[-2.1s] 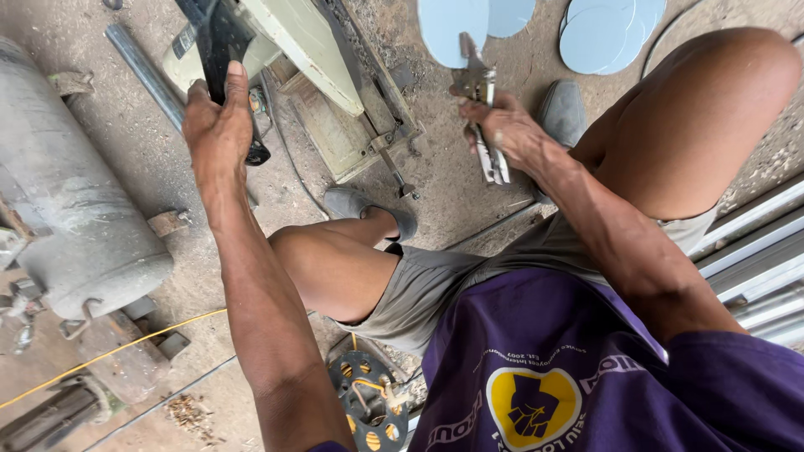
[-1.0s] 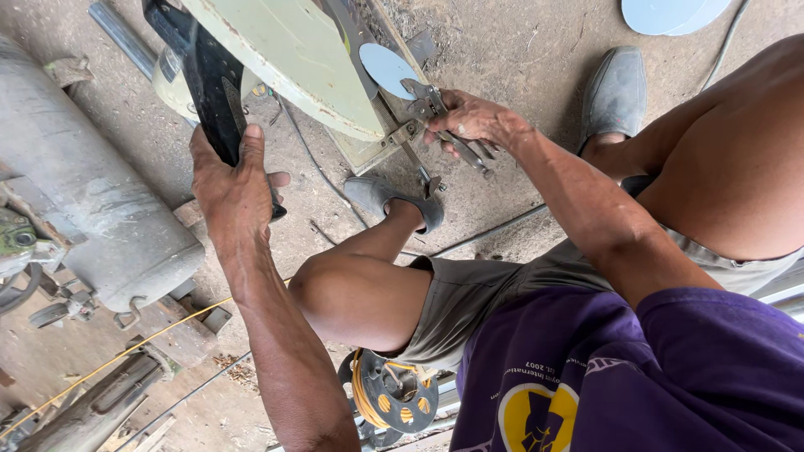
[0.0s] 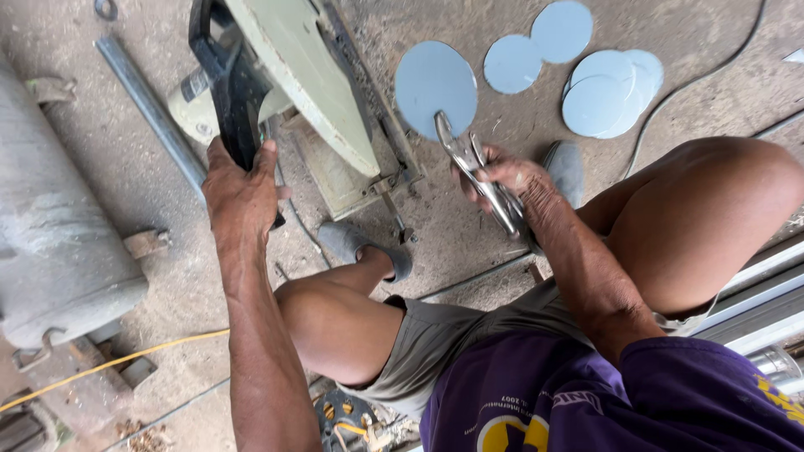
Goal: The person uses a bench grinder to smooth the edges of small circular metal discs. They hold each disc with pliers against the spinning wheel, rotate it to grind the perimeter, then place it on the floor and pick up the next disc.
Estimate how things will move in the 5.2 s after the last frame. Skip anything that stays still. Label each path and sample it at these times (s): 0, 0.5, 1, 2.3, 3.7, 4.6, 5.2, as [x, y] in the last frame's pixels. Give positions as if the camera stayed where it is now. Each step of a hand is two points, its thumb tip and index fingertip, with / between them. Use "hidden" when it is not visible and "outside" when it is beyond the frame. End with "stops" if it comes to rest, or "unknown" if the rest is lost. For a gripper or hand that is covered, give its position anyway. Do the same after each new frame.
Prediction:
metal locking pliers: [480, 176] [413, 151] [456, 157] [434, 162] [435, 174] [407, 190] [424, 183]
light blue metal disc: [436, 90] [390, 95] [394, 134] [403, 102] [402, 114] [386, 132] [383, 130]
right hand: [474, 175]/[459, 175] [399, 160]/[401, 141] [447, 176]/[439, 165] [419, 169]/[421, 161] [420, 183]/[414, 175] [395, 175]/[393, 174] [405, 171]/[408, 172]

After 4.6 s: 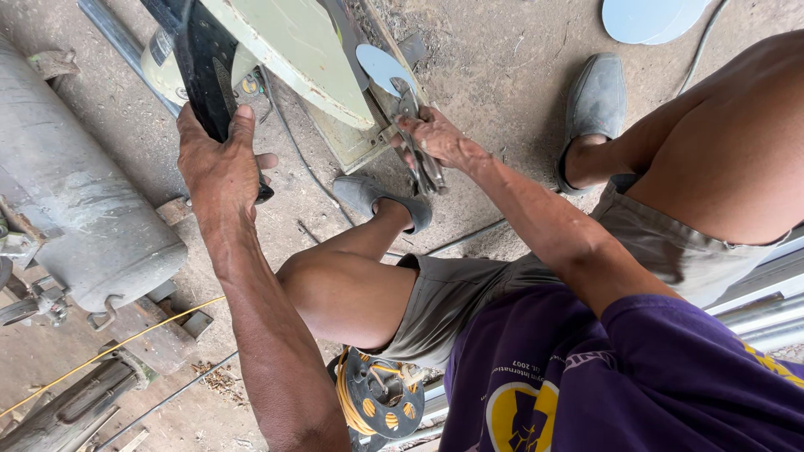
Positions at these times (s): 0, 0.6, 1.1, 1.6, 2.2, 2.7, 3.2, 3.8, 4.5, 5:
metal locking pliers: [416, 136] [434, 126] [432, 104] [444, 128] [449, 109] [426, 104] [410, 112] [428, 106] [537, 34] [724, 13]
light blue metal disc: [386, 70] [381, 68] [397, 28] [395, 73] [401, 46] [399, 25] [390, 29] [391, 31] outside outside
left hand: [247, 113]/[207, 99] [249, 105]/[209, 90] [249, 110]/[202, 91] [250, 112]/[205, 96] [249, 109]/[201, 93] [249, 108]/[203, 89] [249, 113]/[200, 95] [247, 110]/[203, 89] [219, 87]/[246, 101] [222, 87]/[241, 116]
right hand: [400, 120]/[399, 118] [410, 114]/[415, 114] [411, 122]/[422, 77] [439, 142]/[443, 115] [430, 118]/[432, 114] [407, 107]/[414, 101] [392, 109]/[399, 103] [410, 112]/[414, 97] [503, 37]/[512, 28] outside

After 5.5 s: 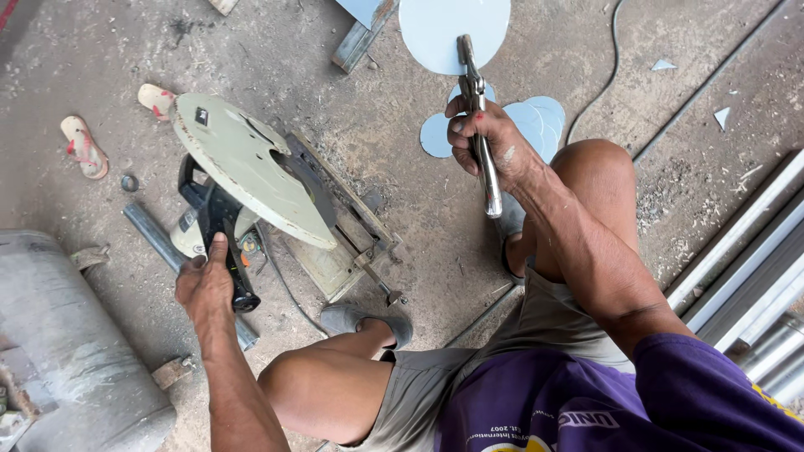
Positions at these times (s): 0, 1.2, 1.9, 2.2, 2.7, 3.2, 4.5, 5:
metal locking pliers: [479, 123] [434, 153] [576, 158] [570, 156] [564, 156] [570, 198] hidden hidden
light blue metal disc: [454, 23] [367, 66] [568, 114] [558, 121] [546, 123] stops
left hand: [222, 234]/[211, 251] [446, 193]/[453, 201] [580, 173]/[567, 203] [570, 169]/[559, 197] [570, 164]/[567, 191] [596, 201]/[578, 219] outside outside
right hand: [465, 126]/[453, 116] [426, 173]/[438, 139] [593, 165]/[587, 168] [592, 153]/[567, 182] [591, 147]/[559, 183] [595, 190]/[570, 227] unknown

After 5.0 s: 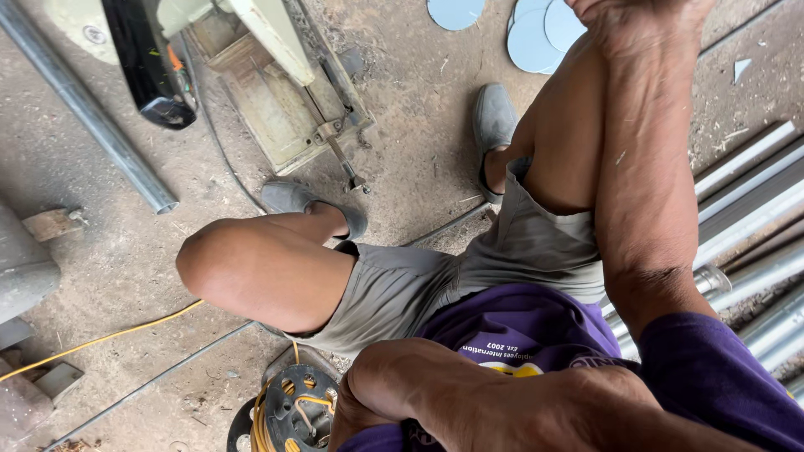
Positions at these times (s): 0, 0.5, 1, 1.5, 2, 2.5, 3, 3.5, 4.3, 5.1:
metal locking pliers: hidden outside outside outside outside outside [451, 112] [437, 132] [433, 124] [427, 115]
light blue metal disc: [455, 8] [455, 8] [455, 8] [459, 4] [449, 26] outside [276, 16] [294, 37] [322, 32] [321, 30]
left hand: outside [490, 90]/[485, 92] [446, 52]/[414, 29] [453, 28]/outside [444, 5]/[438, 10] outside outside/[219, 3] outside/[243, 1] outside outside/[277, 2]

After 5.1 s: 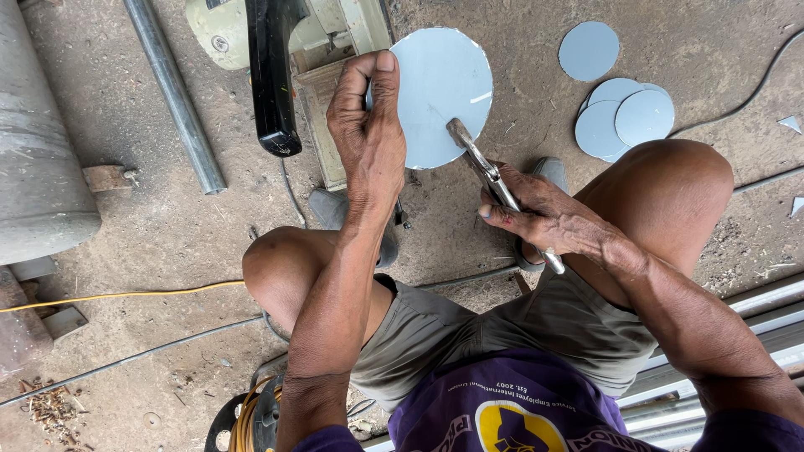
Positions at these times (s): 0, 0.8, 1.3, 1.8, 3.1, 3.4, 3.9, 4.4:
metal locking pliers: [500, 191] [504, 189] [504, 192] [502, 186] [514, 158] [536, 156] [545, 123] [509, 112]
light blue metal disc: [430, 98] [435, 99] [439, 101] [440, 100] [466, 90] [491, 90] [521, 25] [487, 26]
left hand: [387, 66]/[403, 72] [394, 70]/[407, 72] [399, 72]/[412, 73] [398, 73]/[409, 72] [423, 72]/[436, 72] [445, 80]/[442, 58] [260, 32]/[246, 48] [285, 42]/[286, 66]
right hand: [476, 212]/[489, 203] [481, 206]/[482, 157] [480, 209]/[483, 156] [483, 204]/[483, 157] [496, 177]/[524, 172] [512, 170]/[543, 163] [517, 137]/[533, 143] [487, 118]/[502, 134]

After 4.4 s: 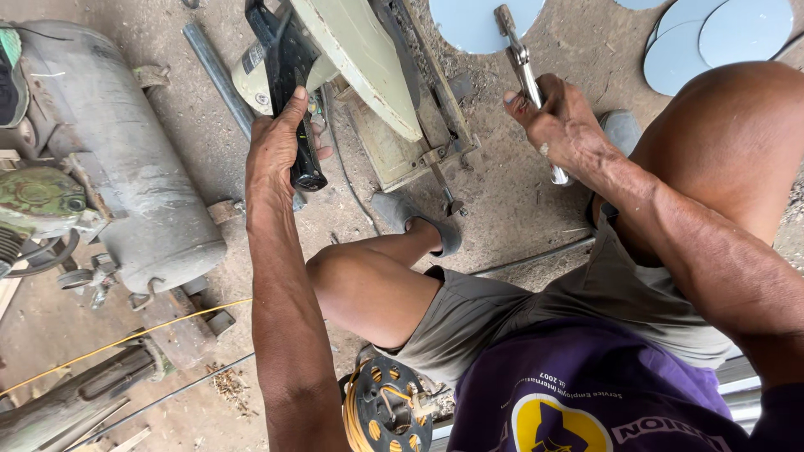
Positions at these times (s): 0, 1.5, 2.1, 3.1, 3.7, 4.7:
metal locking pliers: [529, 88] [464, 121] [443, 112] [448, 128] [438, 111] [461, 117]
light blue metal disc: [486, 8] [457, 58] [437, 52] [452, 67] [435, 52] [437, 63]
left hand: [301, 89]/[310, 106] [318, 104]/[294, 103] stops
right hand: [505, 102]/[529, 112] [454, 136]/[462, 129] [435, 131]/[442, 126] [453, 121]/[445, 136] [425, 126]/[438, 120] [460, 143]/[462, 128]

